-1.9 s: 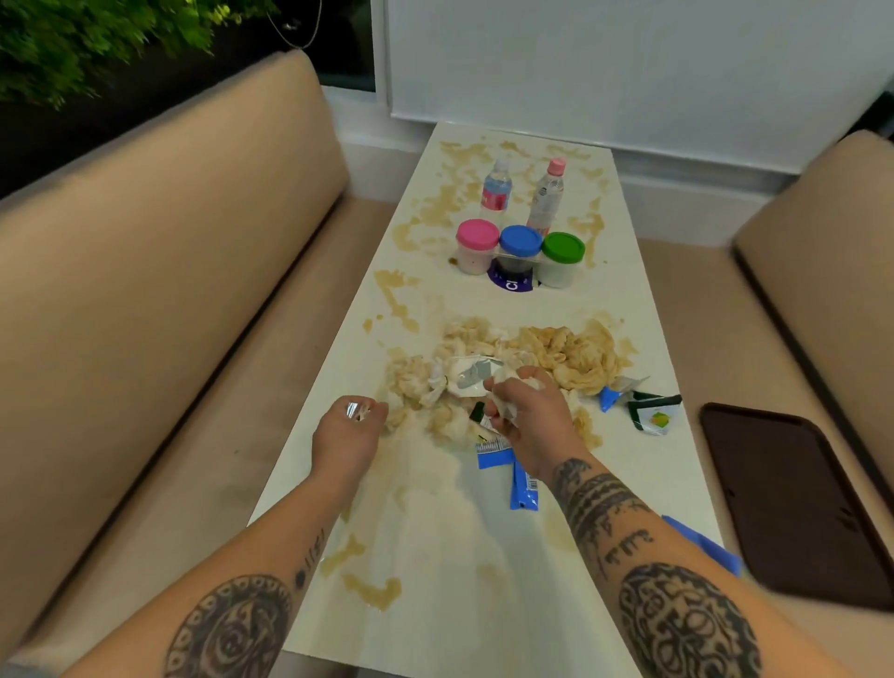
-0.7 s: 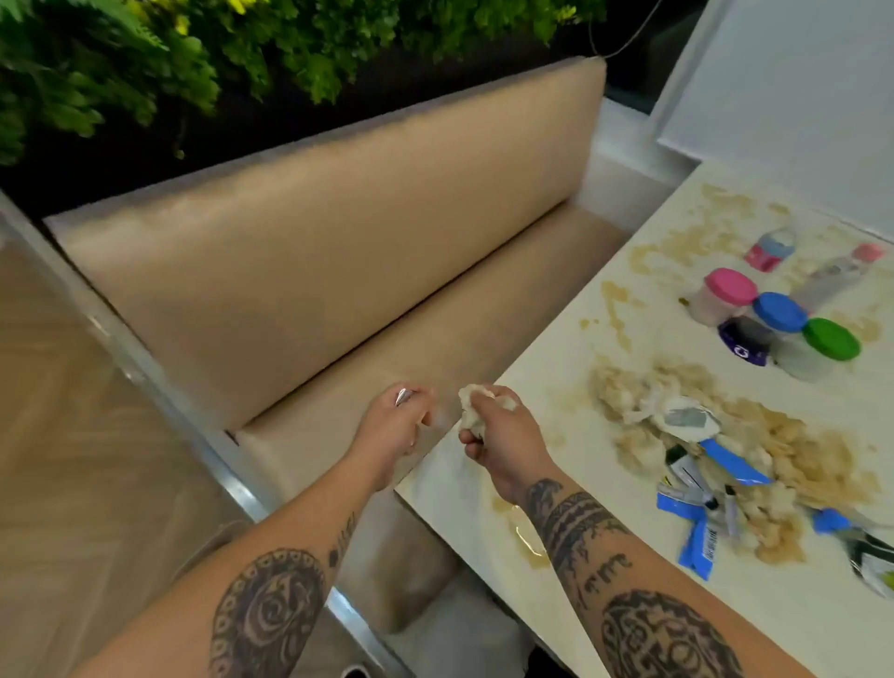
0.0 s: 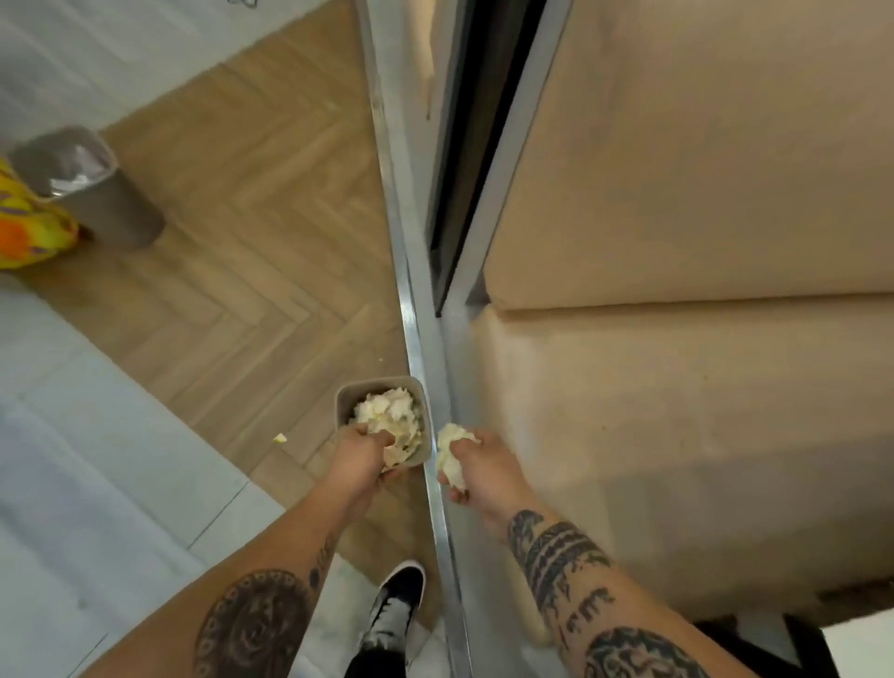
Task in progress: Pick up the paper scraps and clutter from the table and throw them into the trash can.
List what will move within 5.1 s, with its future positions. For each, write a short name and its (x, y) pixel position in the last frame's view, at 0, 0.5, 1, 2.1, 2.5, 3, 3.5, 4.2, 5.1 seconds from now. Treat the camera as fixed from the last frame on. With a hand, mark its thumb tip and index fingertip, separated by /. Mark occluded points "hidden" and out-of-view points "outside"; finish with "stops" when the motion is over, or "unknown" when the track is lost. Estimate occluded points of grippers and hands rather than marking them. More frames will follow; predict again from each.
small silver wrapper scrap: (374, 436) (363, 416) hidden hidden hidden hidden hidden hidden hidden
crumpled white tissue wad: (451, 453) (400, 420) hidden hidden hidden hidden hidden hidden hidden
left hand: (392, 437)/(392, 429) (376, 413)/(365, 408) (388, 450)/(382, 430) outside outside outside outside outside outside
right hand: (456, 446)/(450, 440) (397, 421)/(405, 416) (393, 444)/(395, 441) outside outside outside outside outside outside

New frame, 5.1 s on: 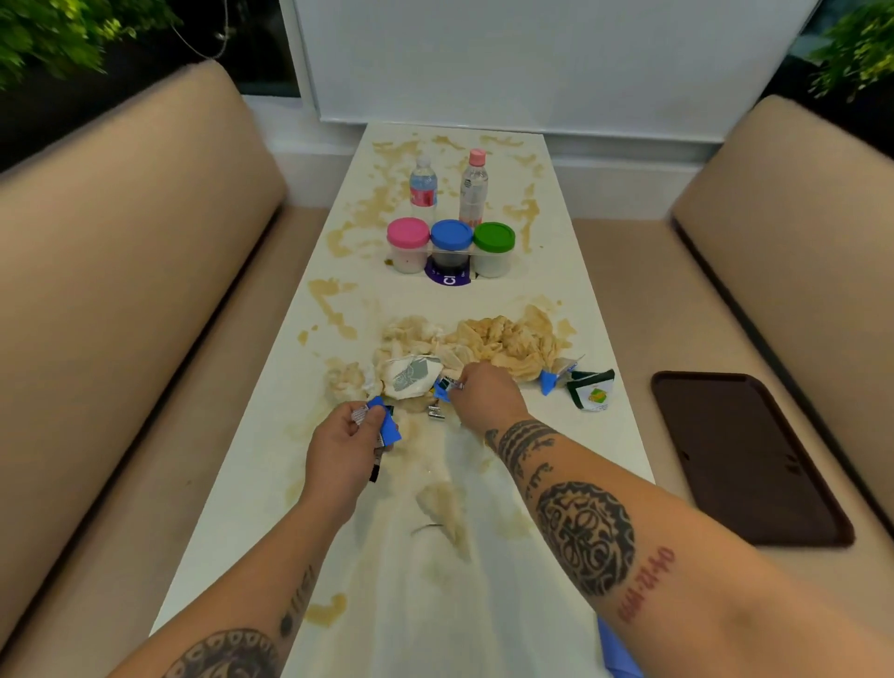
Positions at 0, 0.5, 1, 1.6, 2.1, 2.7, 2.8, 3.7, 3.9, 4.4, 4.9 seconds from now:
blue and black sachet wrapper: (383, 426) (342, 451) (47, 648) outside outside hidden hidden hidden hidden hidden hidden
blue and white sachet wrappers: (447, 387) (440, 422) (106, 585) outside outside outside outside hidden hidden hidden hidden
left hand: (376, 406)/(381, 416) (336, 431)/(337, 424) (35, 630)/(31, 623) outside outside outside outside (300, 428)/(317, 415) (383, 424)/(398, 418) (394, 437)/(405, 431) (406, 450)/(411, 416)
right hand: (457, 386)/(463, 395) (442, 424)/(443, 413) (102, 577)/(97, 588) outside outside outside outside (382, 450)/(372, 442) (432, 492)/(424, 473) (436, 502)/(444, 500) (506, 469)/(510, 449)

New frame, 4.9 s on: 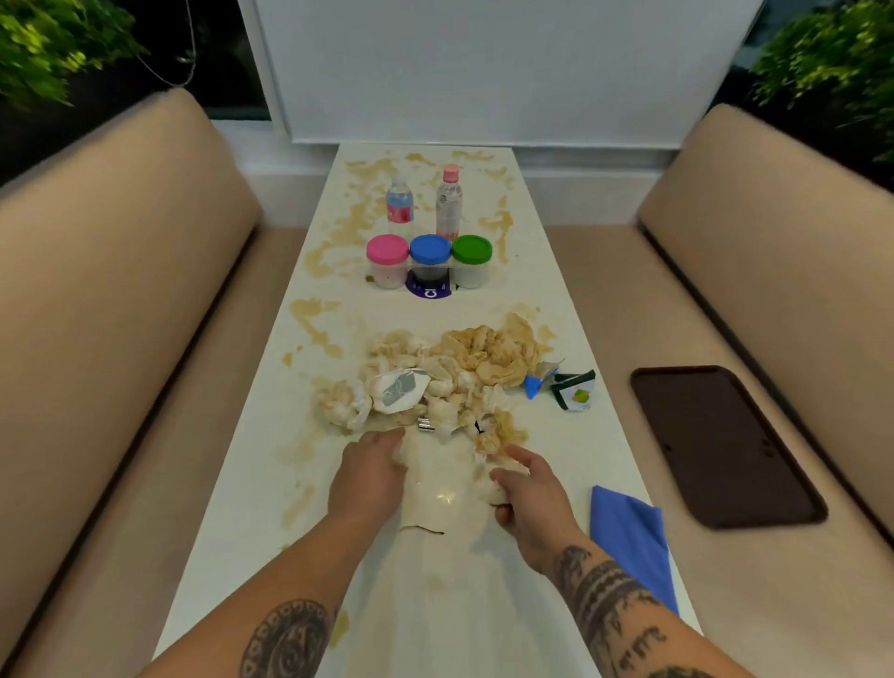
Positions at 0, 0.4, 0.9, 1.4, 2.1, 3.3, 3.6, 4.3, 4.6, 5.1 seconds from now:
brown-stained tissue wad: (501, 435) (498, 434) (491, 442) (506, 449) (418, 444) (454, 443) (426, 445) (293, 507) (172, 580) outside
loose white tissue: hidden (492, 403) (492, 403) (492, 403) (496, 398) (489, 432) (490, 432) (370, 461) (230, 580) outside
left hand: (398, 463)/(400, 428) (380, 448)/(377, 474) (412, 457)/(408, 448) (490, 420)/(494, 434) (439, 437)/(437, 428) (479, 437)/(479, 438) (440, 438)/(442, 450) (294, 503)/(295, 498) (155, 581)/(180, 583) outside
right hand: (497, 473)/(500, 454) (506, 445)/(497, 443) (494, 443)/(496, 448) (535, 435)/(530, 431) (496, 400)/(503, 384) (503, 409)/(499, 417) (535, 401)/(522, 416) (380, 430)/(382, 411) (195, 519)/(200, 522) outside

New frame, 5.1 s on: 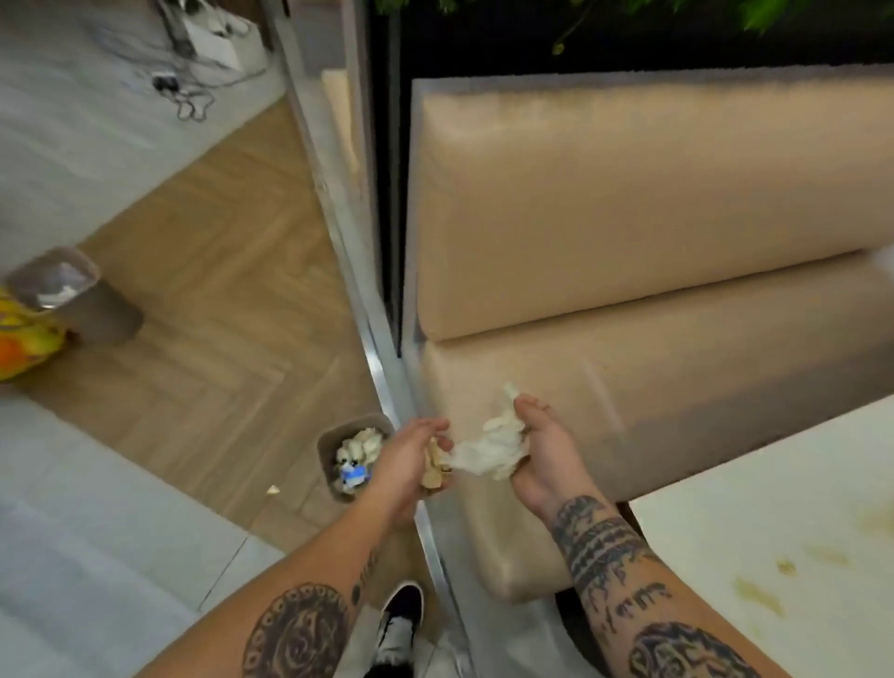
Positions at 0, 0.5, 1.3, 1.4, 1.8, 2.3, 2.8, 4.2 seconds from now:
brown-stained tissue wad: (434, 466) (334, 461) hidden hidden hidden hidden hidden hidden
loose white tissue: (492, 445) (379, 451) (365, 424) (365, 424) hidden hidden hidden hidden
crushed white paper cup with grey print: outside outside outside outside outside outside outside (862, 494)
left hand: (437, 428)/(448, 429) (340, 460)/(336, 442) (377, 438)/(381, 431) (401, 429)/(406, 421) (603, 378)/(620, 371) outside outside outside
right hand: (512, 406)/(507, 399) (378, 436)/(382, 428) (413, 441)/(408, 438) (433, 430)/(426, 424) (639, 409)/(634, 396) outside outside outside

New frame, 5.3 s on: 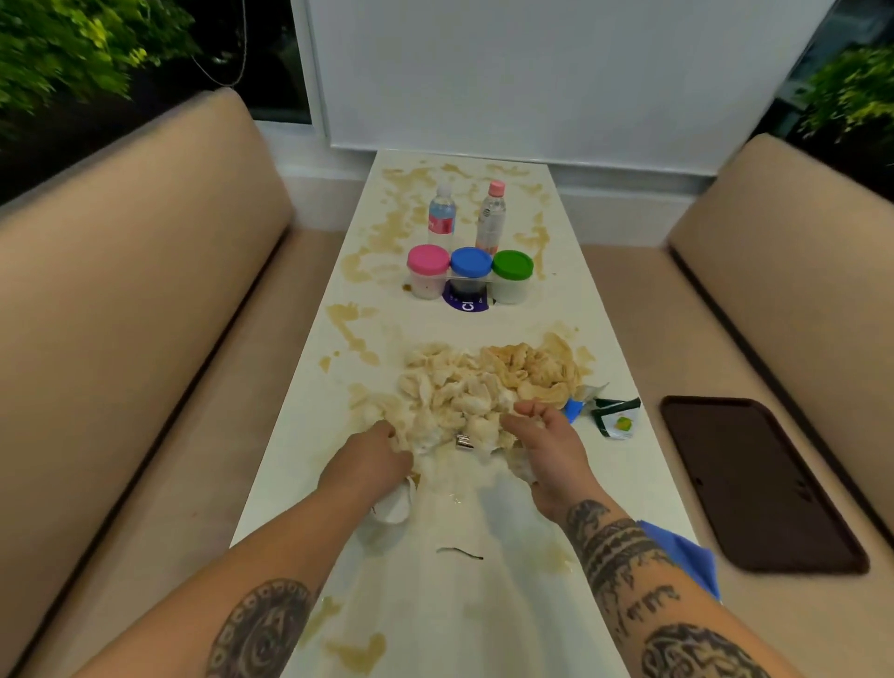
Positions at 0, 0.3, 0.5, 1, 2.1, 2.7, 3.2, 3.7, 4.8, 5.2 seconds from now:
crushed white paper cup with grey print: (393, 502) (399, 505) (373, 517) (322, 553) outside outside hidden hidden hidden hidden
crumpled off-white tissue: (518, 445) (456, 432) (431, 446) (440, 470) outside outside hidden hidden hidden hidden
bunch of cream tissue scraps: hidden hidden (391, 427) (391, 427) (391, 427) (391, 427) (391, 427) (391, 427) (380, 436) (358, 449)
left hand: (403, 452)/(391, 432) (403, 458)/(408, 456) (393, 464)/(393, 466) (342, 500)/(339, 490) outside outside outside (108, 548)/(120, 530) (380, 442)/(387, 455) (380, 436)/(372, 462)
right hand: (502, 417)/(512, 412) (454, 432)/(452, 421) (425, 460)/(427, 429) (441, 439)/(453, 450) outside outside outside (204, 532)/(189, 530) (451, 431)/(441, 414) (429, 421)/(431, 425)

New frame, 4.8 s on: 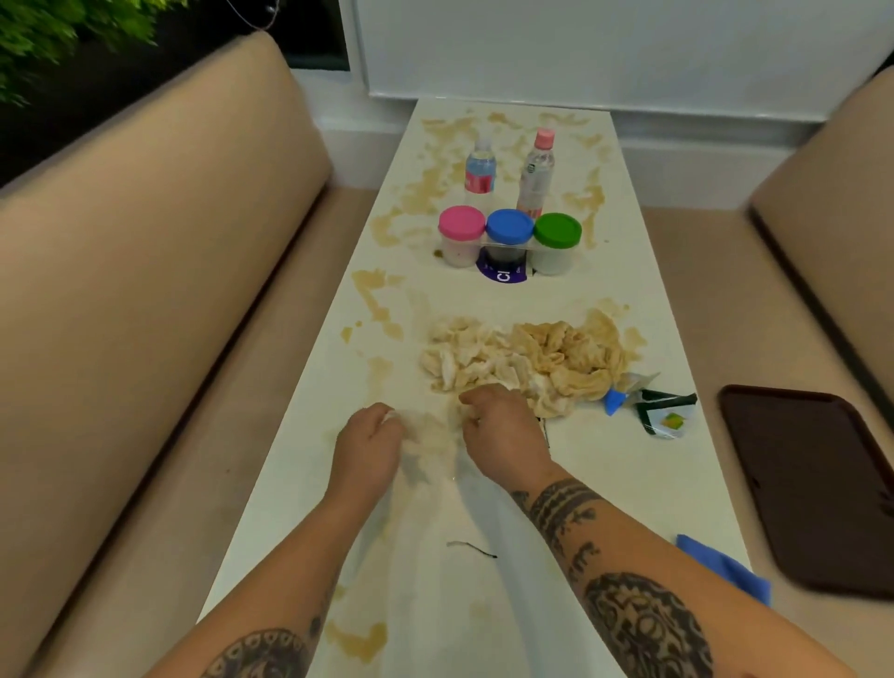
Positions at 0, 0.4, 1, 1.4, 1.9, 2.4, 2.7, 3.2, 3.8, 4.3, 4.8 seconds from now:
bunch of cream tissue scraps: (393, 419) (367, 433) (435, 373) (456, 368) (411, 397) (333, 437) (339, 441) (317, 486) (102, 616) outside outside
crumpled cream tissue: (469, 410) (452, 407) (520, 396) (541, 388) (475, 375) (459, 364) (396, 409) (371, 446) (210, 524) outside outside
left hand: (392, 426)/(399, 440) (391, 422)/(382, 447) (451, 360)/(447, 374) (462, 369)/(457, 366) (427, 397)/(416, 399) (353, 433)/(350, 402) (364, 425)/(359, 406) (348, 468)/(348, 477) (126, 593)/(121, 567) outside outside
right hand: (471, 418)/(463, 397) (447, 406)/(449, 410) (509, 387)/(522, 387) (525, 381)/(526, 374) (485, 379)/(467, 369) (449, 363)/(455, 362) (406, 375)/(408, 376) (391, 425)/(380, 426) (202, 509)/(198, 521) outside outside

